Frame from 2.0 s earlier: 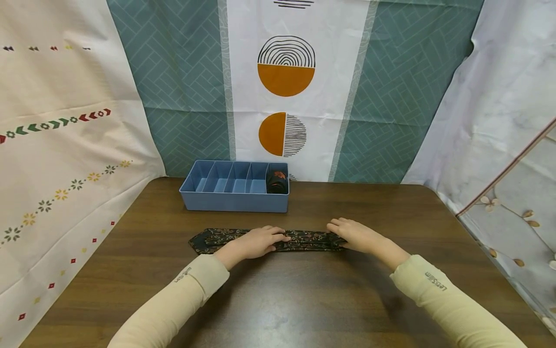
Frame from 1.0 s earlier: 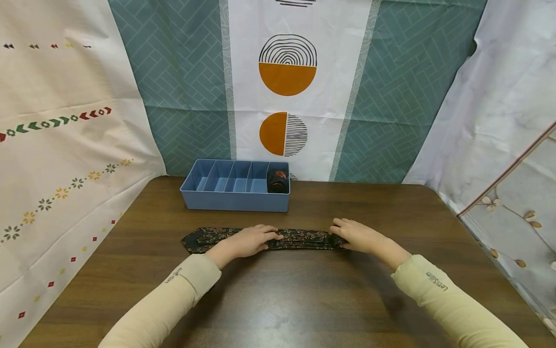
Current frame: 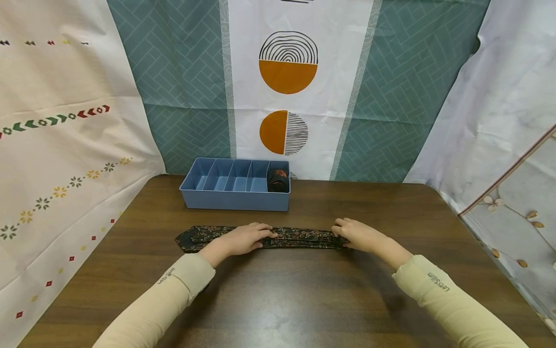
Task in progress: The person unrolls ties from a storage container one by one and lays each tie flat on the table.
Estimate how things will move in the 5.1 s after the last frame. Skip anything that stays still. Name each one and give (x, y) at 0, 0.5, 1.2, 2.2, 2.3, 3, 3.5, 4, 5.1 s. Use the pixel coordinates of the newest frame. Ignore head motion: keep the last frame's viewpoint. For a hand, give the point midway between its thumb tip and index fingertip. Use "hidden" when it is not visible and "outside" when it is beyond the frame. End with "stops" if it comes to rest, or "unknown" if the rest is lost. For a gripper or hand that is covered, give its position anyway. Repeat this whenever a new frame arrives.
dark floral patterned tie: (282, 237) (279, 237) (291, 237) (268, 236) (269, 236) (270, 235) stops
left hand: (267, 241) (262, 241) (280, 241) (317, 246) stops
right hand: (338, 244) (340, 242) (339, 243) (338, 244) (339, 243) (347, 241) (352, 242) (356, 242) (366, 244)

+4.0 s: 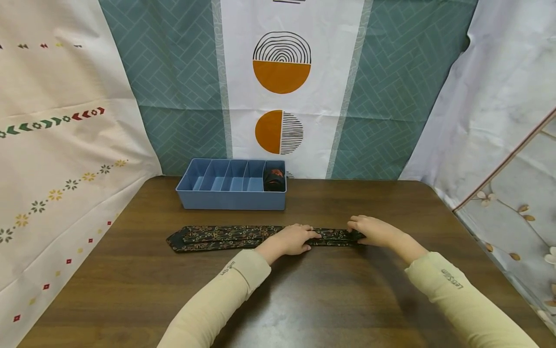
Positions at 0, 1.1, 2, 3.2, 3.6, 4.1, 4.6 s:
dark floral patterned tie: (269, 234) (271, 233) (276, 235) (278, 236) (279, 236) (282, 236) (284, 236)
left hand: (314, 243) (314, 244) (334, 244) (360, 251) (363, 251) stops
right hand: (352, 239) (362, 241) (366, 239) (371, 239) (371, 237) (381, 239) (387, 238)

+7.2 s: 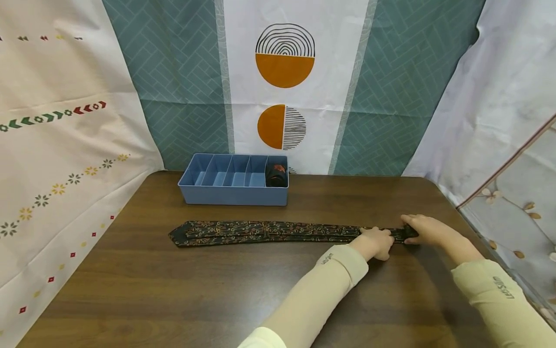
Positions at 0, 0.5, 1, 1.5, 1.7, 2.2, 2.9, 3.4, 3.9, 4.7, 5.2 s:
left hand: (391, 251) (391, 251) (391, 250) (391, 252) (391, 252) (390, 252) (390, 249) (387, 249) (361, 243) (294, 234) (270, 216)
right hand: (402, 237) (410, 238) (415, 239) (423, 238) (425, 238) (433, 236) (434, 235) (433, 236) (432, 236) (412, 225) (372, 216)

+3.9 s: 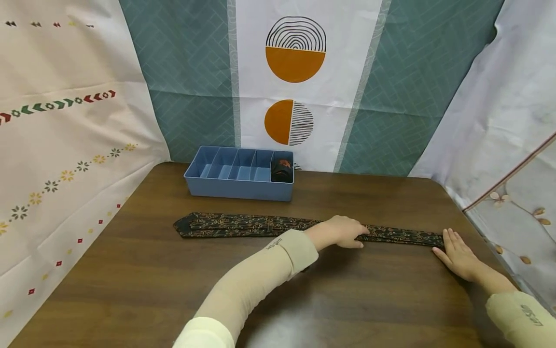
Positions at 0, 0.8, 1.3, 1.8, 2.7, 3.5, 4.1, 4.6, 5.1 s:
left hand: (365, 242) (298, 230) (274, 212) (257, 186) (258, 161) (259, 166) stops
right hand: (438, 239) (418, 226) (377, 216) (335, 216) (291, 222) (282, 200) (275, 169) (272, 169) (272, 172)

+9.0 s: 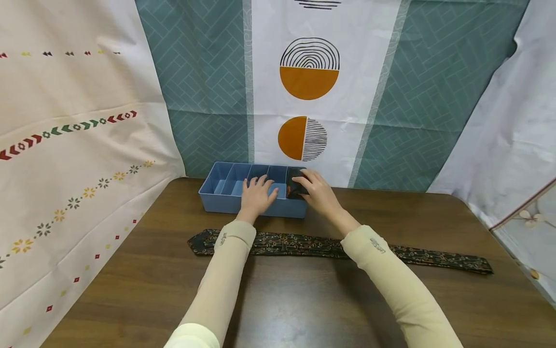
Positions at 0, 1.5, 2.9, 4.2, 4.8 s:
dark tie with orange motif: (296, 185) (311, 207) (323, 244) (325, 265) (325, 265)
right hand: (294, 186) (307, 213) (321, 250) (321, 267) (324, 267)

